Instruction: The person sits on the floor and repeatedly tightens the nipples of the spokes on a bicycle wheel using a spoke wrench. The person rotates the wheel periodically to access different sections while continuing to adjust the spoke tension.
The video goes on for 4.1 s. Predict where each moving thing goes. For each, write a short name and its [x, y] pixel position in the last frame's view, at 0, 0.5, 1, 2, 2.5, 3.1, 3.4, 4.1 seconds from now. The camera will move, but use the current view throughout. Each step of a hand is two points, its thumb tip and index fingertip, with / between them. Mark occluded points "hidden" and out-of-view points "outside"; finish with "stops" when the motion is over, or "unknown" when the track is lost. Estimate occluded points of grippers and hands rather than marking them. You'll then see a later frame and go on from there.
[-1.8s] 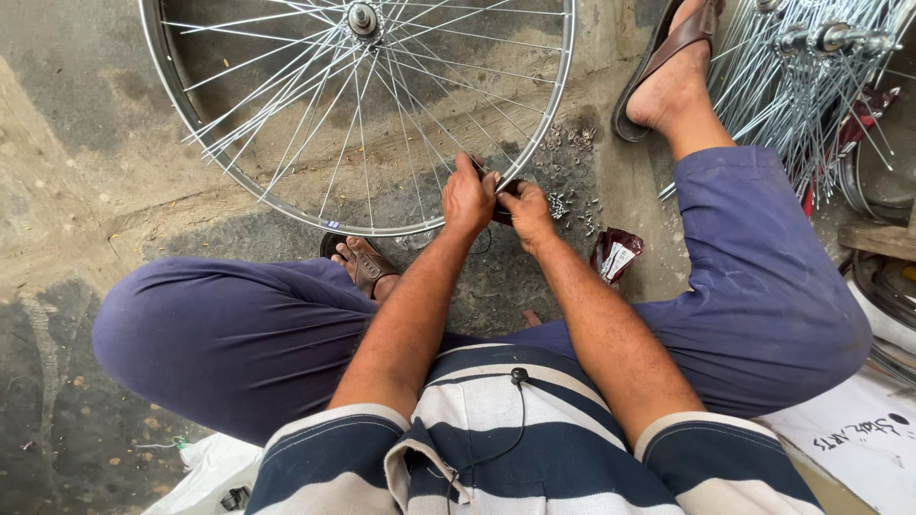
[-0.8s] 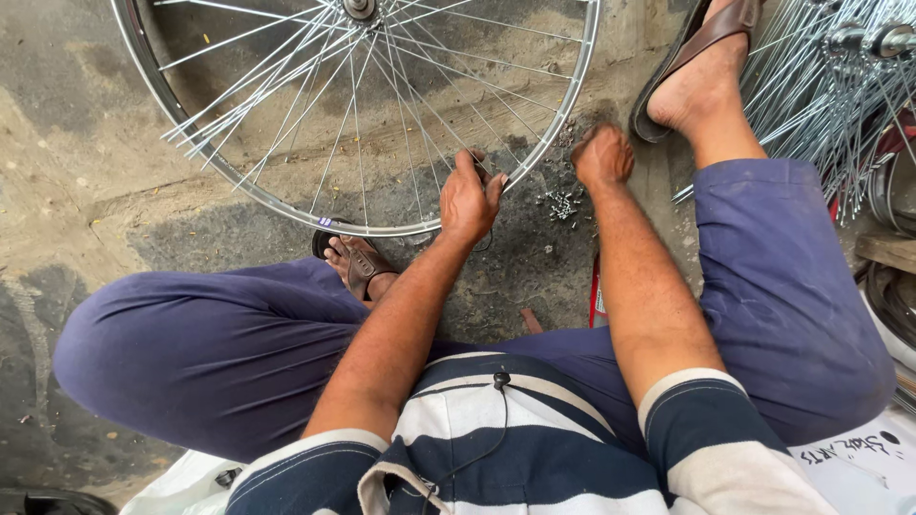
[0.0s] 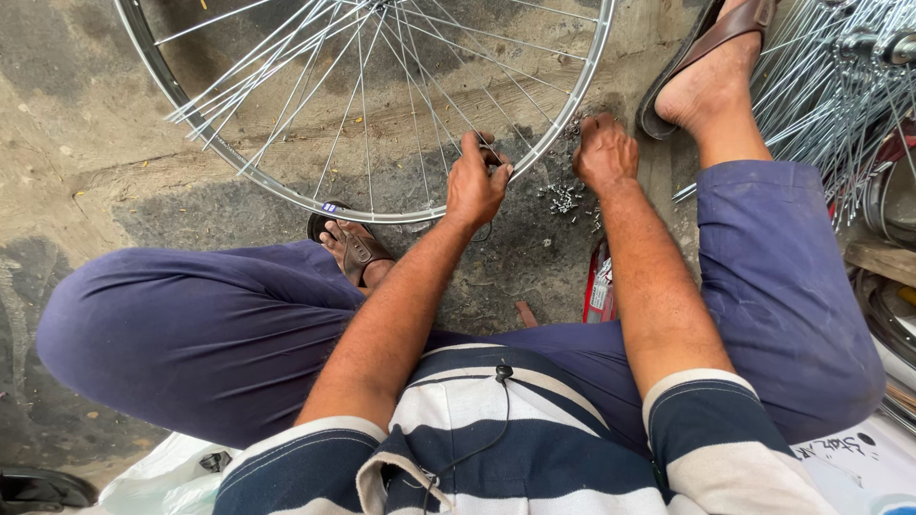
silver spoked bicycle wheel: [375, 4] [371, 11] outside outside outside [367, 0] [367, 4] outside
left hand: [507, 165]/[485, 137] [508, 167]/[485, 139] [507, 171]/[487, 137] [497, 163]/[471, 139] [460, 166]/[447, 147] [493, 152]/[483, 149] [494, 152]/[484, 149] [502, 164]/[486, 146]
right hand: [596, 145]/[592, 142] [599, 163]/[603, 157] [583, 193]/[596, 192] [552, 154]/[558, 148] [565, 132]/[569, 125] [512, 181]/[527, 177] stops

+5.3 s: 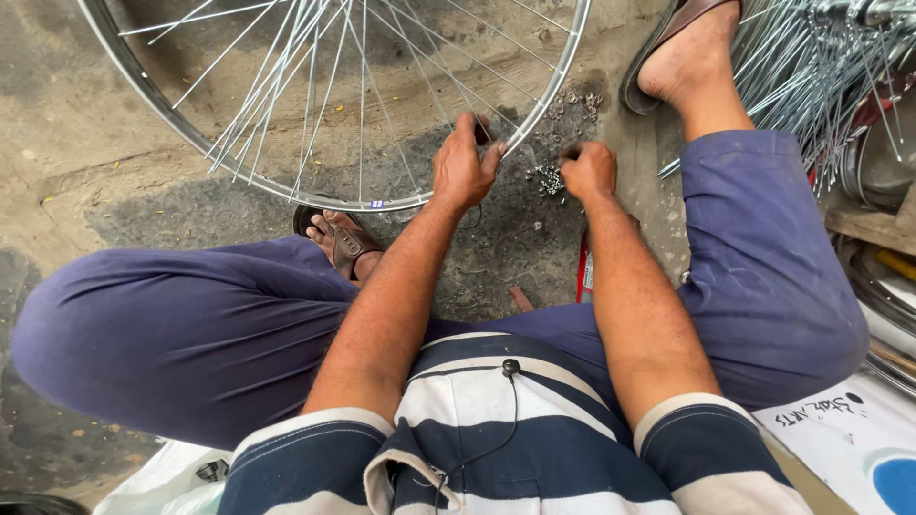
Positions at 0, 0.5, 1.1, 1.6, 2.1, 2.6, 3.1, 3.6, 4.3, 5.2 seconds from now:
silver spoked bicycle wheel: [343, 4] outside outside outside outside outside outside outside outside outside
left hand: [499, 146]/[480, 126] [501, 151]/[476, 133] [364, 54]/[370, 42] [404, 55]/[405, 64] [379, 66]/[363, 72] outside [251, 14]/[267, 24] [497, 110]/[498, 107] [473, 131]/[460, 135] [475, 131]/[463, 137]
right hand: [562, 159]/[564, 153] [549, 168]/[566, 169] [560, 124]/[566, 125] [496, 164]/[494, 159] [503, 143]/[503, 137] [517, 136]/[520, 128] [509, 119]/[513, 111] [501, 151]/[499, 137] [483, 176]/[484, 165] [490, 162]/[511, 158]

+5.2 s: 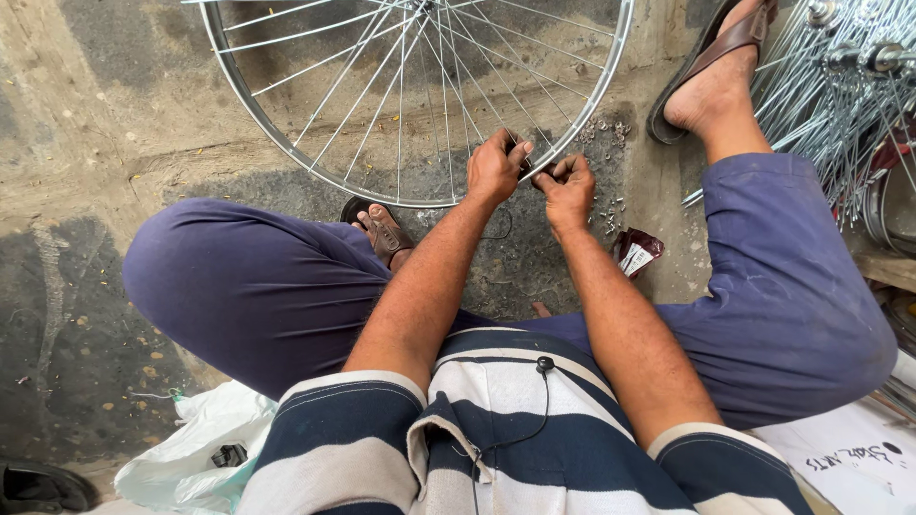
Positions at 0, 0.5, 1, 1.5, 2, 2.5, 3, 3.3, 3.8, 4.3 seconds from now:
silver spoked bicycle wheel: [421, 4] outside outside [433, 7] [430, 11] [428, 7] [434, 5] [431, 10] [425, 14] outside
left hand: [529, 143]/[516, 148] [534, 156]/[523, 139] [541, 156]/[518, 132] [543, 158]/[521, 135] [544, 152]/[527, 125] [544, 151]/[522, 132] [546, 153]/[524, 130] [544, 159]/[521, 135] [546, 153]/[526, 125] [542, 157]/[520, 131]
right hand: [537, 175]/[557, 171] [535, 167]/[537, 166] [614, 167]/[620, 163] [613, 160]/[616, 155] [597, 170]/[599, 161] [595, 162]/[598, 154] [601, 162]/[603, 154] [598, 163]/[600, 155] [600, 175]/[599, 167] [584, 186]/[589, 185]

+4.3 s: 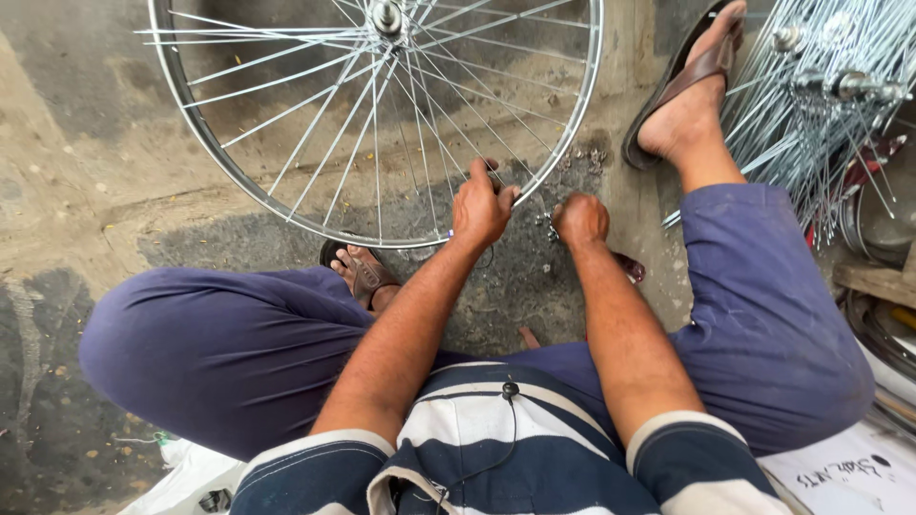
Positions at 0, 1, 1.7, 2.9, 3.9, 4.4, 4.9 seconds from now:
silver spoked bicycle wheel: [385, 19] [398, 42] [384, 57] [378, 16] [394, 20] [386, 55] [381, 43]
left hand: [513, 190]/[489, 164] [449, 188]/[444, 169] [500, 176]/[489, 170] [505, 188]/[490, 171] [523, 191]/[506, 171] [517, 186]/[498, 168] [521, 188]/[501, 165]
right hand: [563, 207]/[568, 206] [539, 178]/[544, 164] [510, 205]/[527, 196] [506, 210]/[508, 199] [590, 146]/[593, 145] [561, 205]/[564, 199] [555, 215]/[555, 215]

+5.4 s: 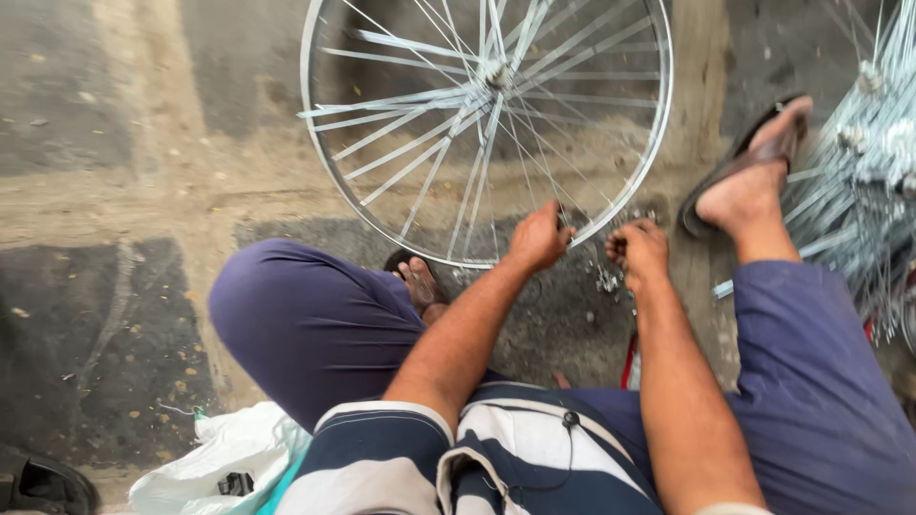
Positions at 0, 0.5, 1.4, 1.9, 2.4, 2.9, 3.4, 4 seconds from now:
silver spoked bicycle wheel: [492, 74] [498, 77] [489, 74] [488, 77] [489, 82] [493, 82] [481, 80] [475, 92]
left hand: [573, 229]/[557, 210] [462, 120]/[463, 110] [480, 117]/[468, 119] [443, 96]/[446, 106] [439, 90]/[438, 79] [519, 201]/[521, 206] [533, 233]/[522, 226] [553, 223]/[544, 215]
right hand: [618, 229]/[618, 228] [597, 232]/[600, 224] [598, 230]/[604, 221] [599, 232]/[603, 224] [598, 231]/[603, 224] [600, 228]/[603, 218] [599, 224]/[606, 214] [566, 248]/[588, 241]

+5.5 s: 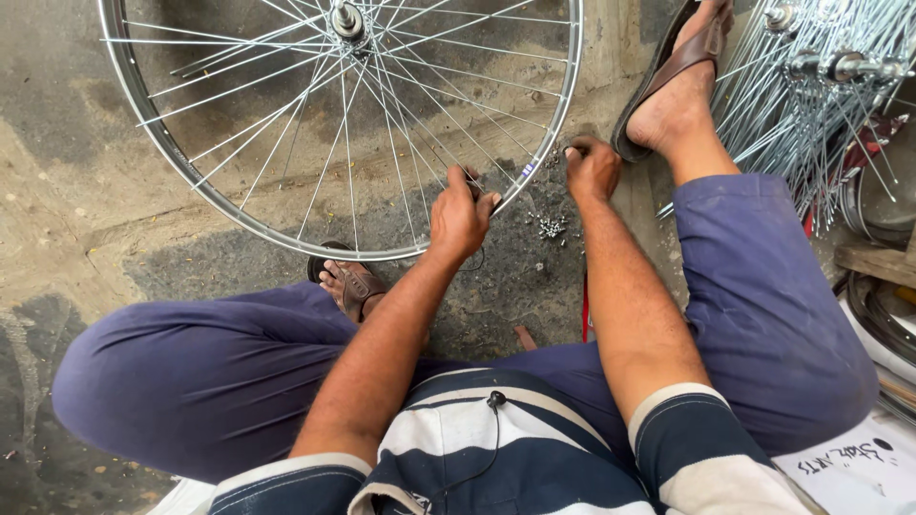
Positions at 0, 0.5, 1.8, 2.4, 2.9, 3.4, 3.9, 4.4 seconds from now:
silver spoked bicycle wheel: [346, 21] [351, 19] [362, 55] [353, 38] [350, 34] [364, 42] [368, 60] [362, 61]
left hand: [493, 196]/[470, 175] [501, 192]/[476, 170] [504, 191]/[479, 170] [501, 196]/[480, 171] [501, 190]/[478, 171] [453, 192]/[460, 168] [480, 195]/[470, 191] [490, 189]/[479, 185]
right hand: [571, 150]/[574, 142] [566, 148]/[567, 145] [563, 204]/[558, 196] [531, 198]/[531, 200] [528, 190]/[528, 181] [530, 184]/[535, 172] [544, 165]/[549, 160] [501, 217]/[515, 205]

